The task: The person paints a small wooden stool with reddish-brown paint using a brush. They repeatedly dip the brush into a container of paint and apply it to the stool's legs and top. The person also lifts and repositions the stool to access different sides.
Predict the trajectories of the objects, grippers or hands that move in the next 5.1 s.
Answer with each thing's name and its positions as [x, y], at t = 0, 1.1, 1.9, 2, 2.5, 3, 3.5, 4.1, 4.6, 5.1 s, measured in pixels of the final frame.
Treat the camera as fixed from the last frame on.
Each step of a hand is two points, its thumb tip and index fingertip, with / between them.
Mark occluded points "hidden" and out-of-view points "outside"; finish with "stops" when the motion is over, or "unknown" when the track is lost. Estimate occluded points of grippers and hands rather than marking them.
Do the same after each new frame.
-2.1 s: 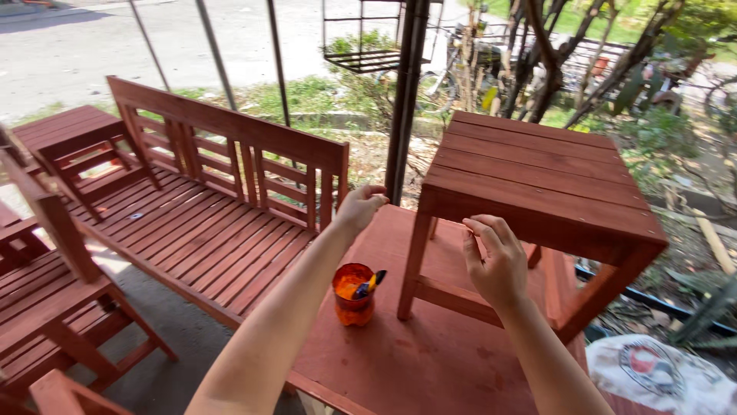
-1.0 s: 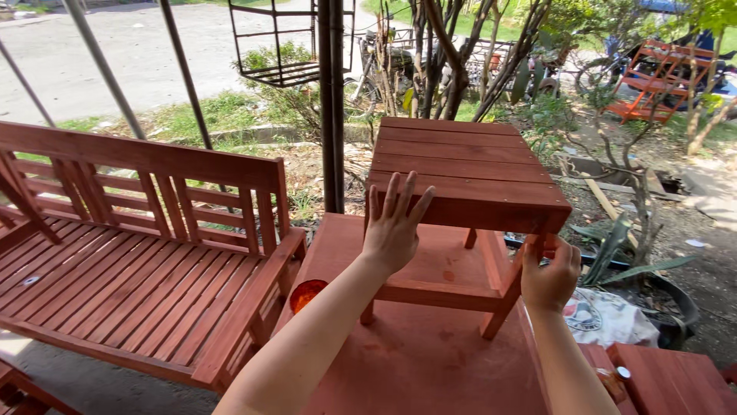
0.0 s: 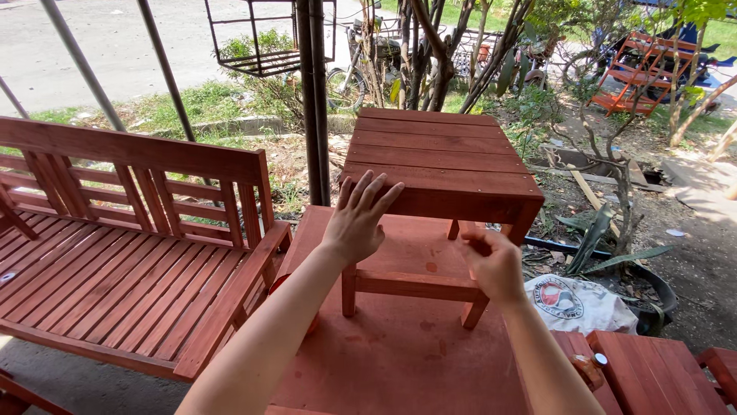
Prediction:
orange plastic paint container: [284, 293] [284, 293] [268, 259] [264, 250] [273, 237] [288, 228] [298, 233] [295, 219] [295, 220] [289, 212]
paintbrush with black and yellow handle: [305, 289] [305, 289] [301, 261] [295, 246] [302, 244] [326, 232] [328, 231] [328, 220] [322, 232] [318, 219]
left hand: [380, 224]/[400, 183] [282, 317]/[274, 266] [297, 294]/[266, 247] [295, 284]/[265, 235] [311, 265]/[275, 214] [320, 240]/[289, 206] [326, 239]/[304, 212] [321, 228]/[299, 196] [315, 229]/[300, 200] [312, 222]/[285, 189]
right hand: [462, 245]/[465, 237] [336, 296]/[342, 286] [305, 284]/[310, 247] [300, 269]/[307, 229] [317, 256]/[307, 244] [330, 242]/[338, 234] [322, 233]/[338, 233] [325, 226]/[330, 216] [320, 236]/[330, 236] [321, 215]/[328, 217]

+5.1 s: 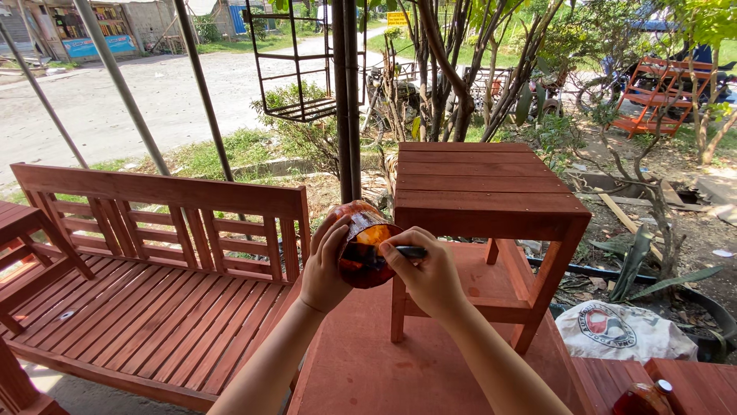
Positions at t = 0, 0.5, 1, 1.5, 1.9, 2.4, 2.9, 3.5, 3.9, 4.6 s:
orange plastic paint container: [366, 246] [359, 237] [365, 239] [353, 235] [354, 233] [358, 240] [362, 239] [356, 241] [335, 247] [365, 247]
paintbrush with black and yellow handle: [386, 251] [398, 235] [393, 253] [391, 239] [415, 239] [443, 251] [540, 251] [593, 260] [413, 263] [558, 260]
left hand: [366, 255]/[345, 225] [366, 248]/[335, 217] [367, 254]/[344, 223] [366, 260]/[328, 214] [373, 261]/[332, 217] [374, 262]/[336, 223] [381, 260]/[338, 227] [375, 262]/[335, 227] [352, 269]/[312, 231] [385, 270]/[342, 234]
right hand: [383, 248]/[387, 250] [395, 237]/[403, 229] [378, 244]/[407, 250] [407, 244]/[411, 236] [449, 246]/[449, 240] [451, 263]/[457, 262] [549, 262]/[561, 260] [585, 269]/[594, 278] [406, 278]/[413, 287] [568, 273]/[578, 273]

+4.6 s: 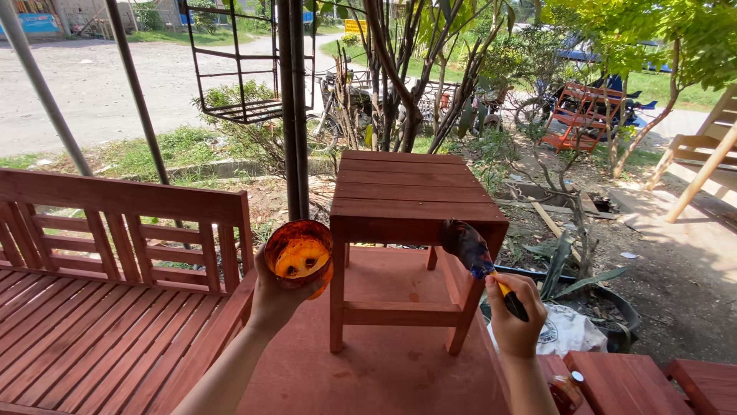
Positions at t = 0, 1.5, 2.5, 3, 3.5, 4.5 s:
orange plastic paint container: [301, 256] [275, 267] [311, 265] [320, 264] [302, 262] [282, 258]
paintbrush with black and yellow handle: [483, 267] [421, 268] [514, 274] [513, 271] [495, 271] [439, 260]
left hand: [320, 279]/[276, 242] [300, 292]/[249, 253] [333, 289]/[287, 249] [342, 289]/[292, 246] [326, 287]/[276, 248] [307, 281]/[254, 244]
right hand: [489, 280]/[498, 279] [425, 278]/[431, 282] [519, 282]/[523, 285] [520, 285]/[524, 290] [486, 279]/[491, 285] [445, 268]/[451, 271]

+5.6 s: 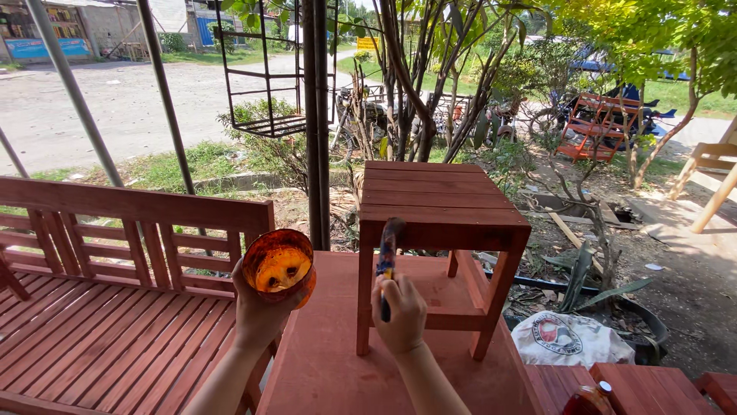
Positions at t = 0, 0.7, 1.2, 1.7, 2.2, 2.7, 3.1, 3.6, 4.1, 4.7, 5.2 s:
orange plastic paint container: [280, 266] [313, 262] [355, 262] [349, 268] [315, 255] [313, 250] [310, 247] [302, 251] [305, 242] [315, 220] [320, 208]
paintbrush with black and yellow handle: [387, 266] [481, 256] [592, 268] [415, 275] [338, 259] [345, 257] [336, 267] [331, 267] [336, 238] [420, 218] [417, 196]
left hand: [302, 290]/[249, 256] [336, 285]/[287, 250] [377, 290]/[326, 247] [359, 281]/[325, 244] [323, 266]/[292, 234] [317, 258]/[292, 232] [322, 261]/[288, 230] [316, 262]/[285, 236] [315, 253]/[278, 217] [330, 248]/[285, 206] [338, 229]/[292, 194]
right hand: [378, 283]/[383, 284] [488, 263]/[492, 266] [602, 269]/[609, 274] [436, 260]/[442, 267] [318, 255]/[344, 258] [330, 249]/[344, 251] [327, 273]/[326, 264] [339, 275]/[322, 278] [334, 244]/[339, 234] [456, 215]/[452, 219] [425, 178]/[437, 181]

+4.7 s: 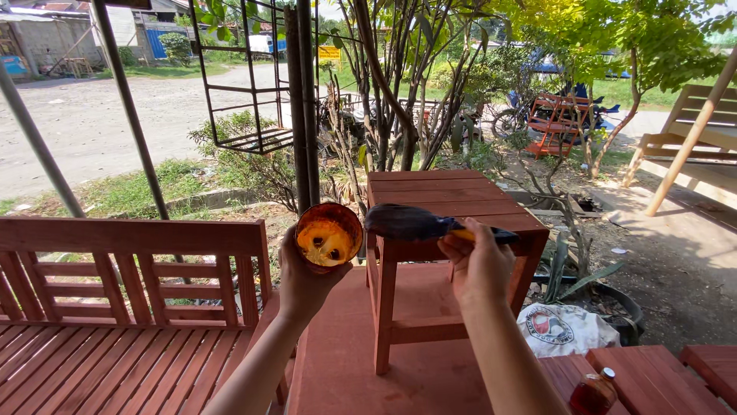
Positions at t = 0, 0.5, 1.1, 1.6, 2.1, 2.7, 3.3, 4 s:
orange plastic paint container: [328, 237] [331, 224] [334, 208] [332, 207] [323, 215] [329, 210] [328, 211] [340, 203]
paintbrush with black and yellow handle: [438, 227] [424, 205] [511, 197] [468, 186] [419, 206] [571, 199] [438, 207] [558, 179]
left hand: [346, 265]/[297, 225] [351, 245]/[301, 212] [357, 224]/[305, 195] [356, 223]/[306, 194] [347, 232]/[297, 202] [355, 225]/[302, 198] [354, 227]/[301, 198] [364, 220]/[311, 189]
right hand: [474, 222]/[470, 226] [432, 187]/[442, 188] [519, 176]/[527, 173] [479, 165]/[485, 165] [428, 183]/[433, 185] [578, 176]/[589, 176] [443, 183]/[447, 185] [564, 154]/[577, 150]

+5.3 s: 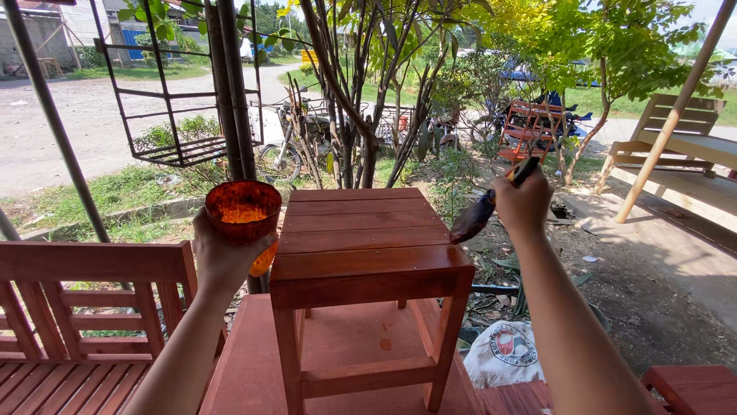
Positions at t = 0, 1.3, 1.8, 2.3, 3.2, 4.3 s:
orange plastic paint container: [243, 219] [234, 223] [234, 218] [235, 218] [236, 225] [227, 229]
paintbrush with black and yellow handle: [492, 201] [479, 209] [321, 203] [429, 204] [384, 213] [511, 217]
left hand: [274, 236]/[208, 203] [263, 240]/[203, 209] [263, 236]/[203, 204] [262, 237]/[203, 206] [264, 244]/[204, 212] [259, 246]/[189, 217]
right hand: [499, 176]/[508, 174] [485, 188]/[493, 190] [327, 181]/[334, 182] [436, 182]/[443, 181] [391, 192]/[396, 193] [523, 197]/[530, 199]

